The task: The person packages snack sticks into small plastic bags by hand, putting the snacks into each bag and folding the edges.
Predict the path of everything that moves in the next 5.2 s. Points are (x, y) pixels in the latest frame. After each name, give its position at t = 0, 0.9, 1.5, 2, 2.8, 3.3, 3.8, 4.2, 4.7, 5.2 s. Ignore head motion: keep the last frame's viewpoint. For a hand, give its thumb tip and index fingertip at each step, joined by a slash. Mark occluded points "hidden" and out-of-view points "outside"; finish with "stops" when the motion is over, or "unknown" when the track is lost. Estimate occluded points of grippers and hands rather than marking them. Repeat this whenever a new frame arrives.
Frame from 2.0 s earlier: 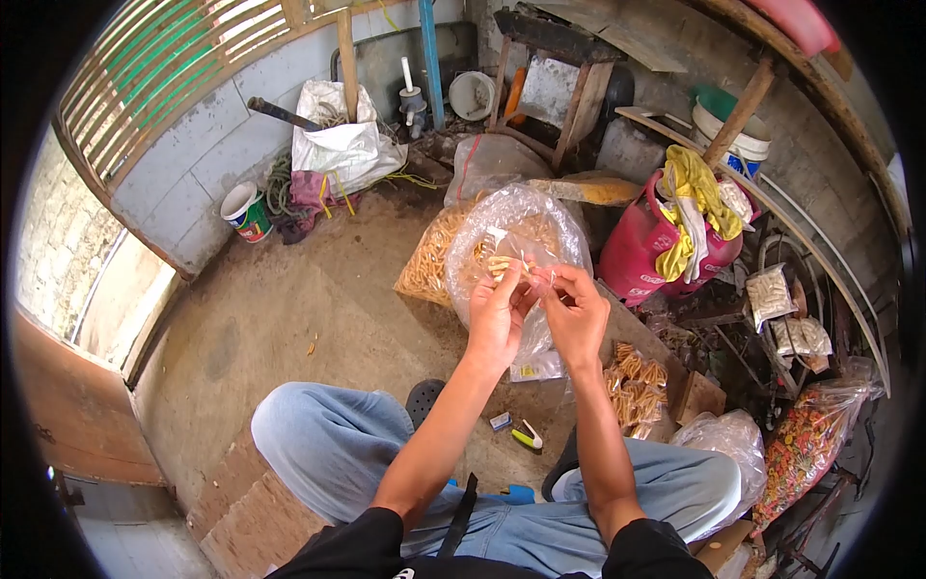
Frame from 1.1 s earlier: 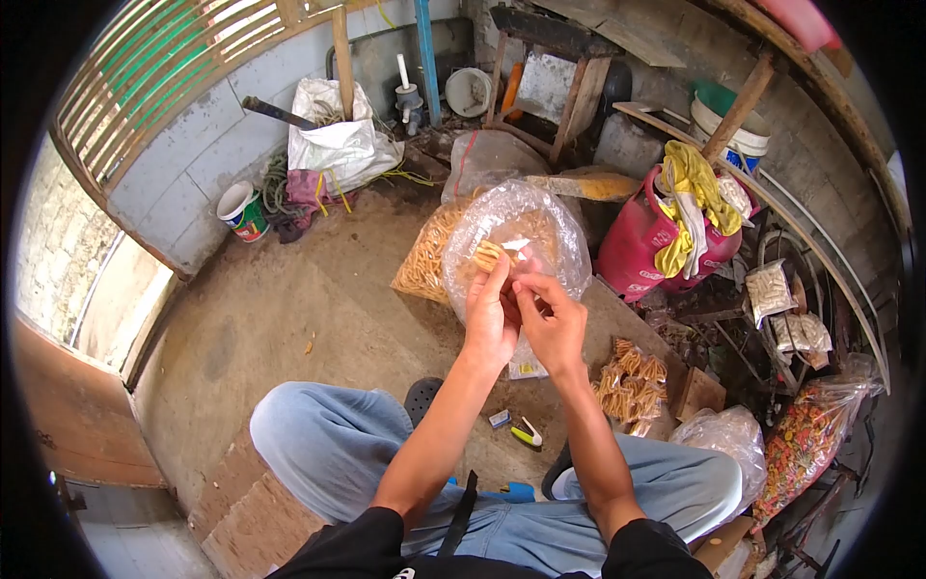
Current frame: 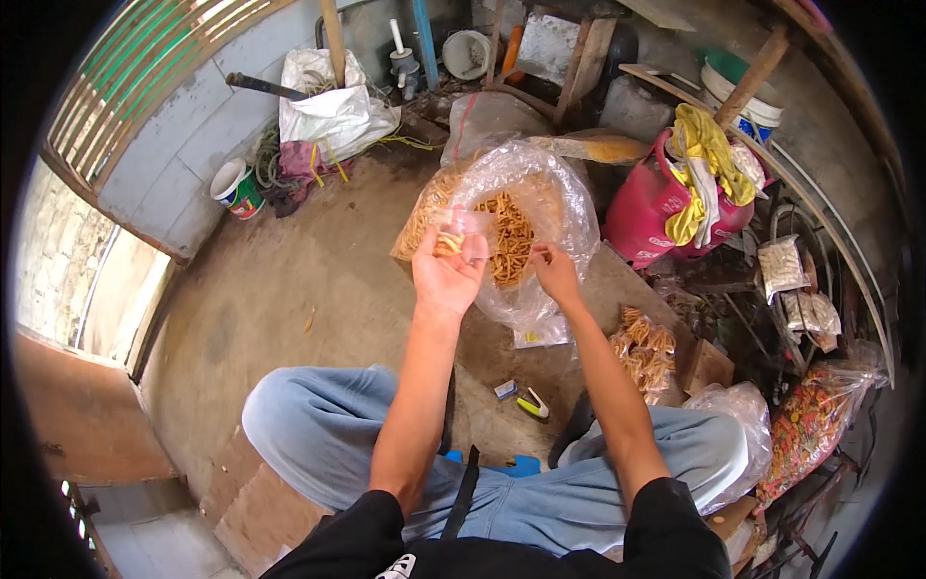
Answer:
small clear plastic snack bag: (459, 237) (473, 246) (505, 234) (518, 244) (466, 241) (474, 232) (475, 229) (473, 230) (473, 228) (495, 227)
left hand: (434, 228)/(448, 215) (442, 233)/(454, 228) (475, 224)/(494, 216) (506, 244)/(521, 230) (447, 226)/(454, 222) (453, 222)/(460, 220) (456, 216)/(463, 214) (454, 219)/(460, 217) (449, 215)/(458, 211) (469, 214)/(480, 206)
right hand: (536, 253)/(536, 246) (530, 251)/(531, 250) (567, 256)/(571, 250) (546, 260)/(548, 240) (534, 262)/(534, 254) (518, 268)/(512, 261) (511, 263)/(510, 259) (499, 275)/(500, 272) (552, 233)/(548, 238) (555, 238)/(555, 223)

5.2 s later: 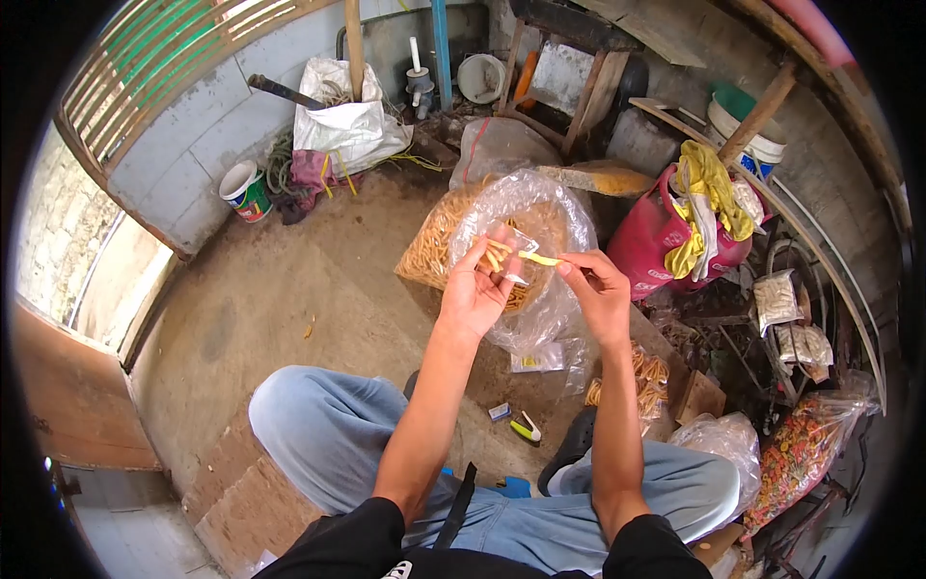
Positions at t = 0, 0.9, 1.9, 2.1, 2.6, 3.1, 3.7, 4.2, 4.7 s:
small clear plastic snack bag: (505, 253) (516, 264) (538, 275) (536, 275) (490, 271) (473, 268) (474, 264) stops
yellow snack stick: (540, 259) (523, 257) (537, 265) (530, 266) (485, 259) hidden hidden hidden hidden
left hand: (481, 239)/(492, 232) (495, 248)/(513, 238) (510, 253)/(533, 256) (512, 256)/(535, 258) (468, 254)/(480, 251) (456, 249)/(465, 246) (455, 248)/(467, 245) stops
right hand: (562, 268)/(563, 254) (545, 276)/(549, 266) (544, 280)/(548, 270) (534, 290)/(541, 273) (548, 268)/(545, 260) (499, 289)/(505, 287) (517, 296)/(521, 292) (506, 309)/(503, 305) (529, 287)/(526, 286)

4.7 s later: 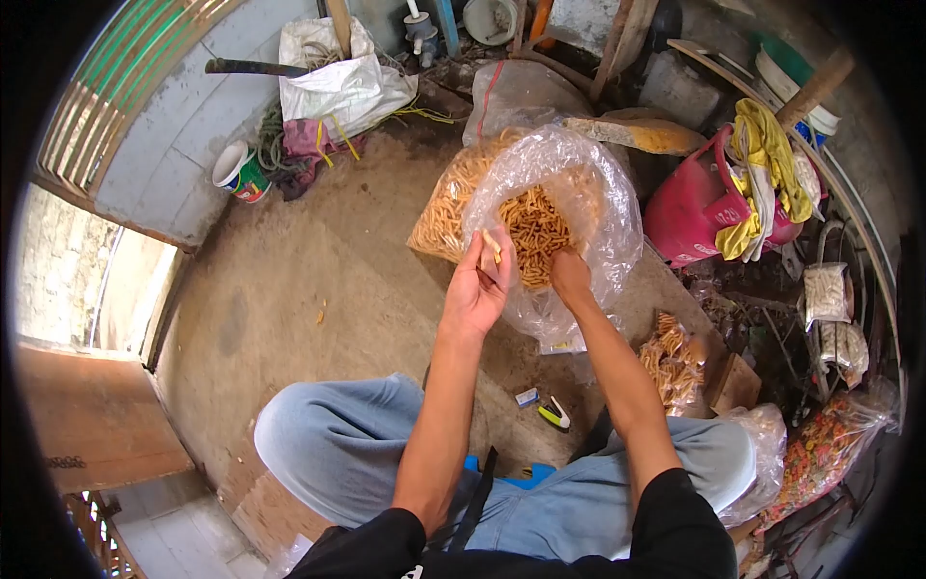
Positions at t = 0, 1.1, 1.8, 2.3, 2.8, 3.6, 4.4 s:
small clear plastic snack bag: (493, 250) (505, 256) (549, 284) (567, 286) (569, 291) (553, 280) (549, 286)
yellow snack stick: hidden (567, 250) (580, 279) (567, 270) hidden hidden hidden
yellow snack stick: hidden (597, 245) (610, 299) (618, 287) (624, 295) (641, 311) (604, 280)
left hand: (473, 235)/(490, 228) (473, 239)/(494, 233) (518, 265)/(534, 254) (547, 288)/(560, 272) (539, 286)/(553, 266) (520, 275)/(541, 263) (521, 281)/(541, 270)
right hand: (559, 262)/(556, 259) (586, 253)/(578, 251) (599, 304)/(607, 282) (600, 294)/(603, 281) (613, 300)/(612, 281) (616, 316)/(622, 279) (600, 303)/(606, 314)

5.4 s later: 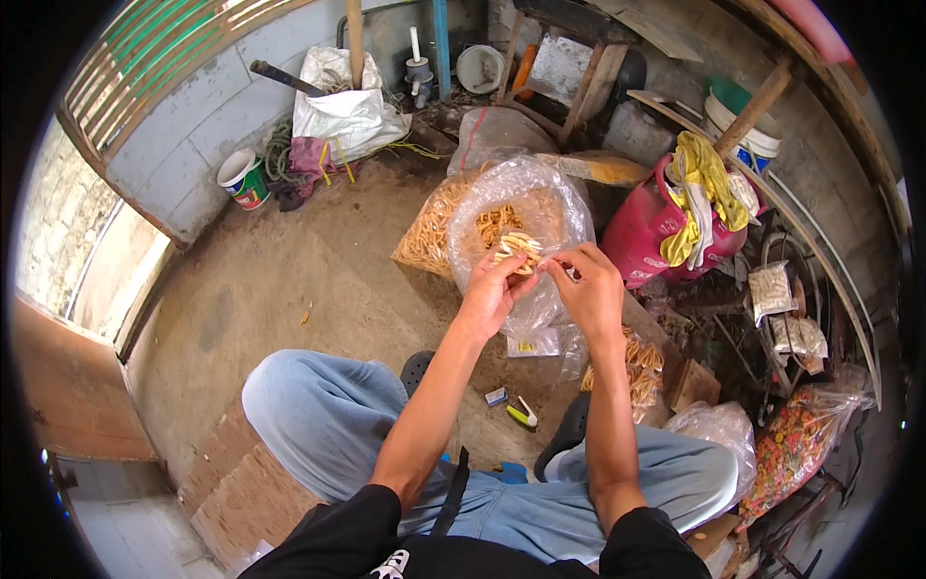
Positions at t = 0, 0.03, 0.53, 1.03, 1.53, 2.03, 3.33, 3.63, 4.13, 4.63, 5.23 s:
small clear plastic snack bag: (522, 253) (524, 253) (531, 250) (538, 248) (536, 243) (526, 251) (487, 235) (486, 234) (480, 233) stops
left hand: (521, 254)/(525, 250) (522, 253)/(525, 249) (531, 256)/(531, 243) (540, 262)/(541, 248) (541, 257)/(533, 234) (532, 252)/(530, 232) (467, 227)/(477, 225) (467, 225)/(476, 223) (460, 225)/(468, 222) stops
right hand: (552, 264)/(556, 260) (552, 262)/(555, 258) (554, 258)/(559, 249) (565, 252)/(565, 240) (579, 248)/(557, 238) (588, 246)/(566, 229) (513, 277)/(499, 254) (504, 272)/(497, 265) (513, 268)/(511, 265) (509, 264)/(499, 252) (512, 260)/(508, 255)

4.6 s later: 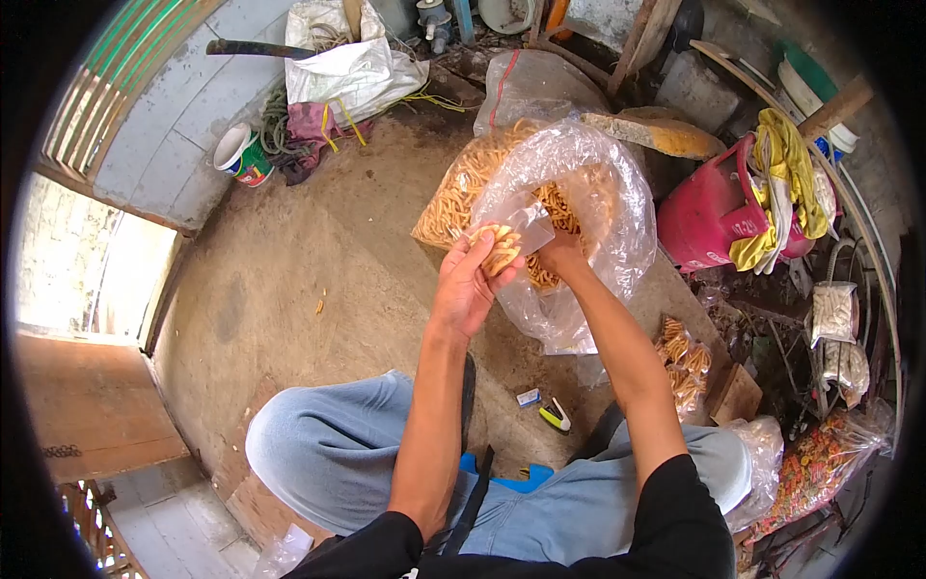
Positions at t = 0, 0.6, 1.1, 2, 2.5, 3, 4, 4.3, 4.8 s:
small clear plastic snack bag: (509, 242) (507, 245) (509, 256) (565, 294) (578, 322) (544, 274) (523, 254) (515, 251) (542, 279)
left hand: (483, 234)/(497, 225) (484, 238)/(492, 226) (481, 243)/(498, 234) (513, 260)/(552, 259) (572, 306)/(588, 291) (511, 262)/(522, 249) (498, 245)/(509, 239) (490, 241)/(501, 235) (509, 260)/(525, 249)
right hand: (550, 252)/(538, 235) (553, 245)/(548, 237) (560, 265)/(563, 260) (687, 293)/(680, 277) (624, 300)/(619, 288) (640, 252)/(618, 246) (550, 244)/(543, 234) (556, 241)/(556, 235) (716, 280)/(696, 266)

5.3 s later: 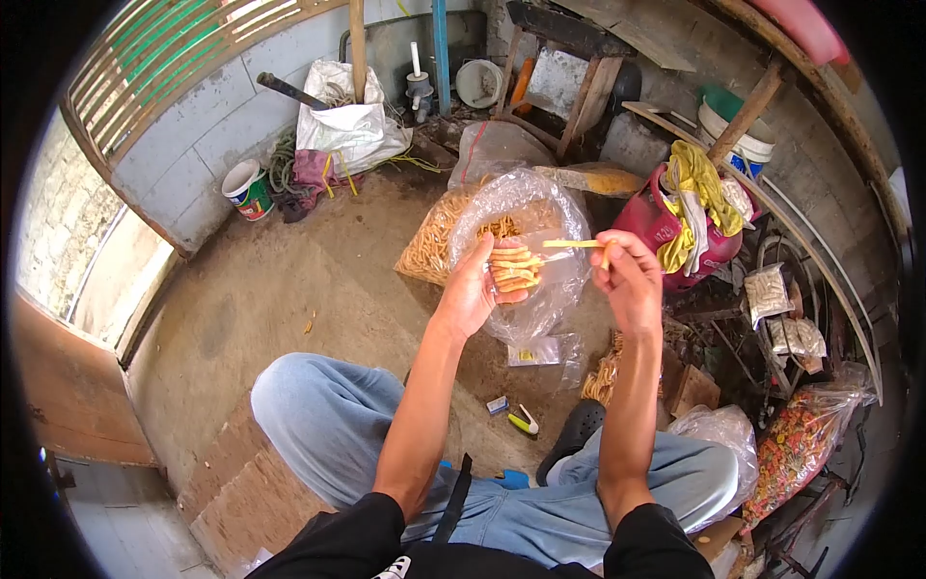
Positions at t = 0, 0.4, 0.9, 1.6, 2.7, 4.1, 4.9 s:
small clear plastic snack bag: (519, 266) (524, 271) (530, 276) (534, 280) (532, 282) (517, 278) (478, 250)
yellow snack stick: (573, 243) (580, 248) (542, 258) hidden hidden hidden hidden
yellow snack stick: (605, 259) (612, 265) (566, 265) (544, 257) hidden hidden hidden
left hand: (485, 233)/(519, 244) (490, 236)/(526, 248) (514, 250)/(533, 255) (526, 255)/(540, 260) (531, 260)/(540, 262) (526, 266)/(530, 256) (454, 237)/(476, 238)
right hand: (613, 245)/(600, 237) (624, 249)/(611, 241) (574, 259)/(559, 249) (560, 260)/(561, 250) (551, 270)/(549, 254) (561, 252)/(527, 255) (514, 281)/(507, 273)

